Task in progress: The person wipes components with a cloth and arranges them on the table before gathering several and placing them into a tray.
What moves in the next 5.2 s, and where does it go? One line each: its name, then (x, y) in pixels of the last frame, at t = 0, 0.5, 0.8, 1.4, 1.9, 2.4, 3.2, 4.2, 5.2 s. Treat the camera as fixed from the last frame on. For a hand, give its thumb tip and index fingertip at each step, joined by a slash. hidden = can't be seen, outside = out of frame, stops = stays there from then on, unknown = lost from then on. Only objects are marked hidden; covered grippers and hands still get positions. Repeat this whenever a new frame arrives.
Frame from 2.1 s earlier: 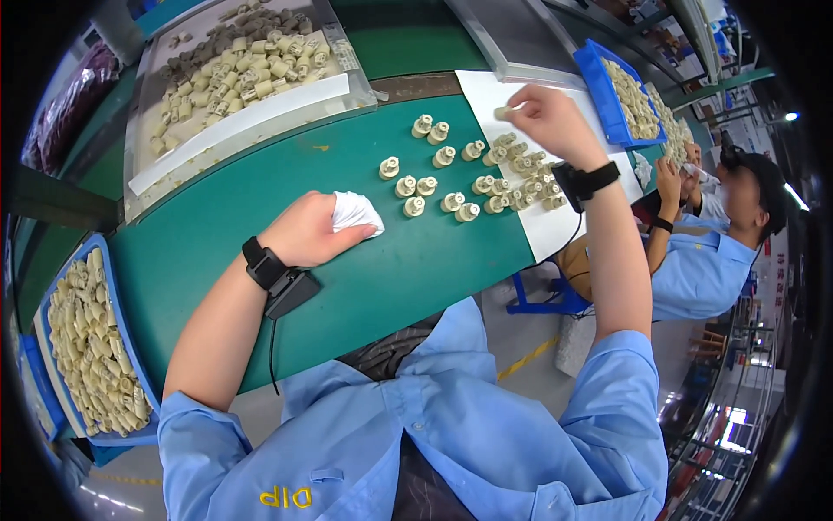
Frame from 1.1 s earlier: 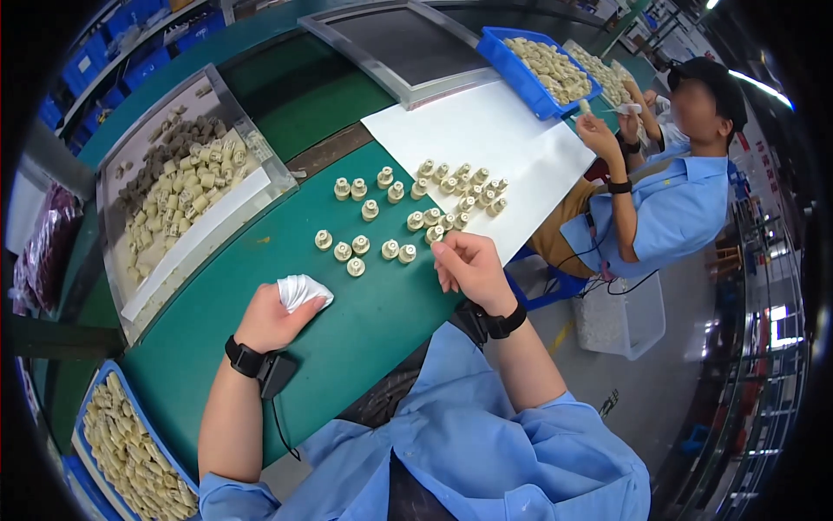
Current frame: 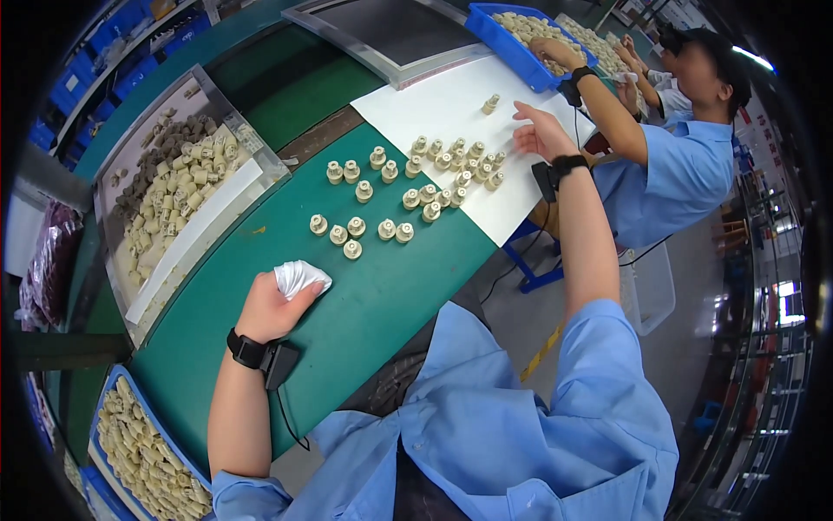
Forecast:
cream plastic component: (491, 104) (491, 104) (491, 104) (491, 104) (491, 104) (491, 109) (492, 110) (515, 165) (510, 164)
right hand: (515, 101)/(510, 117) (491, 86)/(495, 110) (489, 90)/(495, 110) (494, 84)/(496, 107) (490, 96)/(490, 106) (491, 100)/(489, 109) (490, 100)/(491, 110) (516, 169)/(514, 166) (497, 82)/(509, 99)

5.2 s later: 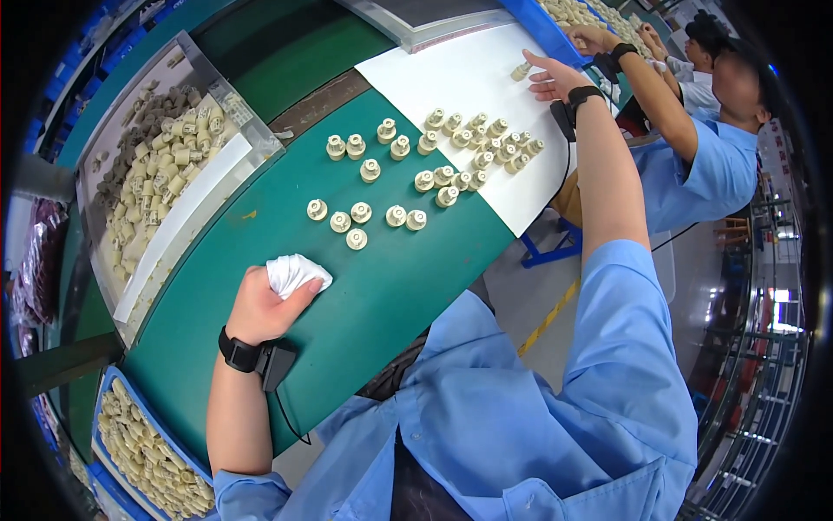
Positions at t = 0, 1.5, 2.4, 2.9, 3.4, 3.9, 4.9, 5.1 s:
cream plastic component: (521, 72) (548, 130) (534, 134) stops
right hand: (521, 53)/(531, 71) (544, 137)/(538, 125) (546, 145)/(537, 144) (545, 146)/(538, 149) (540, 145)/(537, 152) (551, 119)/(550, 127) (533, 68)/(542, 96) (530, 70)/(543, 95)

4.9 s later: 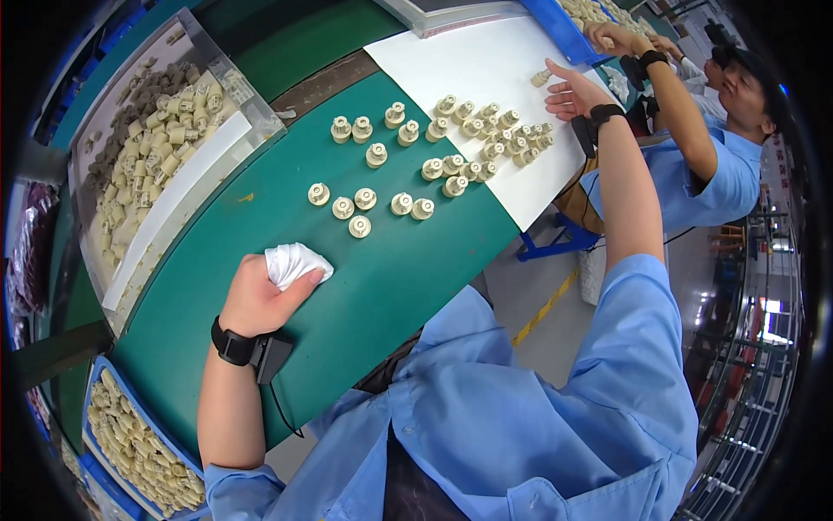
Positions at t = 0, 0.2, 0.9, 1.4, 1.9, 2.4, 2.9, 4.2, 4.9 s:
white cloth: (297, 264) (292, 268) (303, 257) (313, 250) (307, 237) (336, 299) (337, 287) (369, 311) (361, 312)
cream plastic component: (540, 78) (540, 78) (537, 81) (402, 89) (397, 97) stops
left hand: (318, 276)/(316, 273) (316, 279)/(312, 275) (320, 272)/(317, 263) (328, 265)/(323, 259) (320, 253)/(326, 242) (351, 301)/(354, 278) (357, 293)/(351, 278) (379, 328)/(361, 320) (369, 315)/(367, 306)
right hand: (543, 62)/(549, 91) (540, 63)/(550, 90) (527, 70)/(542, 80) (413, 83)/(409, 76) (454, 170)/(405, 135) (463, 230)/(385, 223) (479, 244)/(413, 216) (488, 221)/(393, 250) (484, 250)/(389, 281)

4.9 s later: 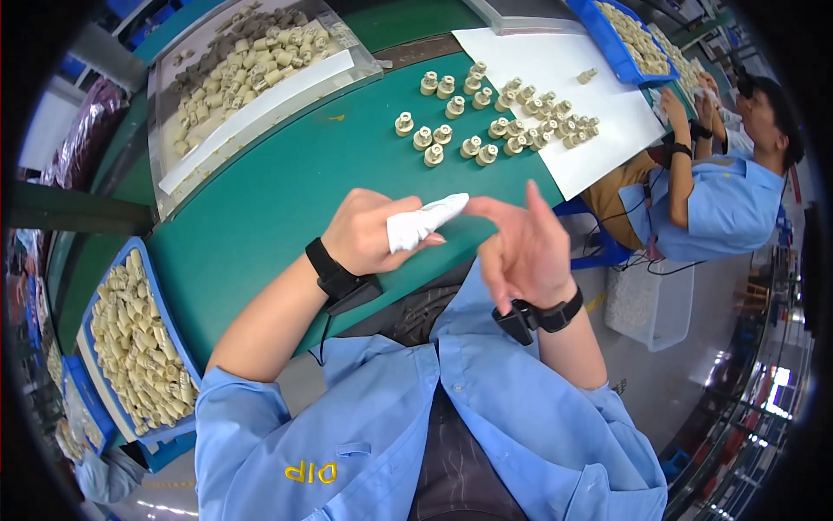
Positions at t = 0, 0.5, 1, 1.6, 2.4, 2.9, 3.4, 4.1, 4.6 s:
white cloth: (423, 221) (410, 207) (400, 213) (401, 214) (413, 205) stops
cream plastic component: (587, 76) (587, 76) (587, 76) (584, 80) (518, 184) (507, 184) (514, 190) stops
left hand: (430, 226)/(430, 216) (423, 221)/(424, 219) (412, 222)/(416, 220) (414, 221)/(416, 219) (426, 217)/(425, 219) (429, 215)/(428, 218) (429, 214)/(416, 224) stops
right hand: (539, 180)/(454, 198) (591, 190)/(501, 183) (627, 153)/(612, 149) (594, 75)/(597, 69) (537, 188)/(534, 174) (523, 176)/(519, 166) (520, 169)/(509, 182) stops

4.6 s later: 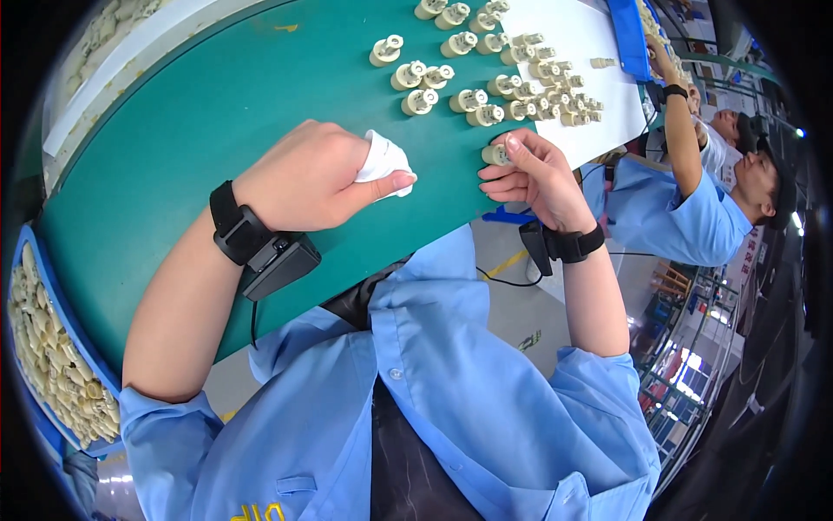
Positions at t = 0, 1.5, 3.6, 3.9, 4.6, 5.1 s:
cream plastic component: (497, 155) (514, 146) hidden hidden hidden hidden
bunch of cream plastic components: (513, 100) (513, 100) (483, 104) (481, 103) (549, 95) (554, 115)
right hand: (510, 138)/(495, 146) (492, 147)/(532, 106) (457, 110)/(477, 93) (457, 104)/(477, 94) (520, 76)/(525, 79) (586, 81)/(561, 88)

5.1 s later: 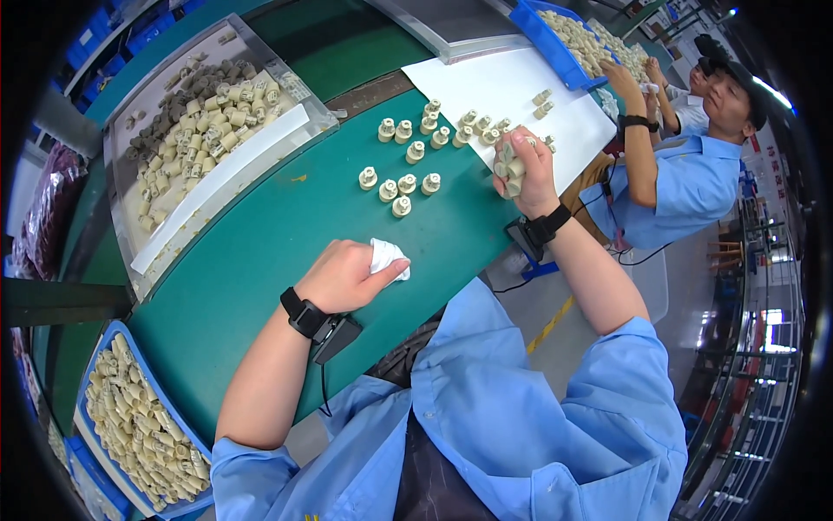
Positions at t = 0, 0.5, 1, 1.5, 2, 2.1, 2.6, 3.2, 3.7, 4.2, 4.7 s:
white cloth: (388, 256) (387, 258) (387, 256) (386, 256) (388, 255) (391, 255) (402, 251) (410, 239) (406, 241) (394, 249) (392, 251)
bunch of cream plastic components: (510, 167) (533, 174) (530, 172) (538, 167) (571, 143) (582, 133) (522, 104) (234, 38) hidden hidden hidden
right hand: (515, 128)/(503, 143) (553, 142)/(528, 152) (552, 138)/(527, 148) (559, 135)/(538, 146) (608, 101)/(575, 108) (625, 91)/(597, 96) (579, 35)/(541, 33) (209, 14)/(207, 33) outside/(196, 17) (445, 46)/(417, 39) (392, 210)/(387, 144)

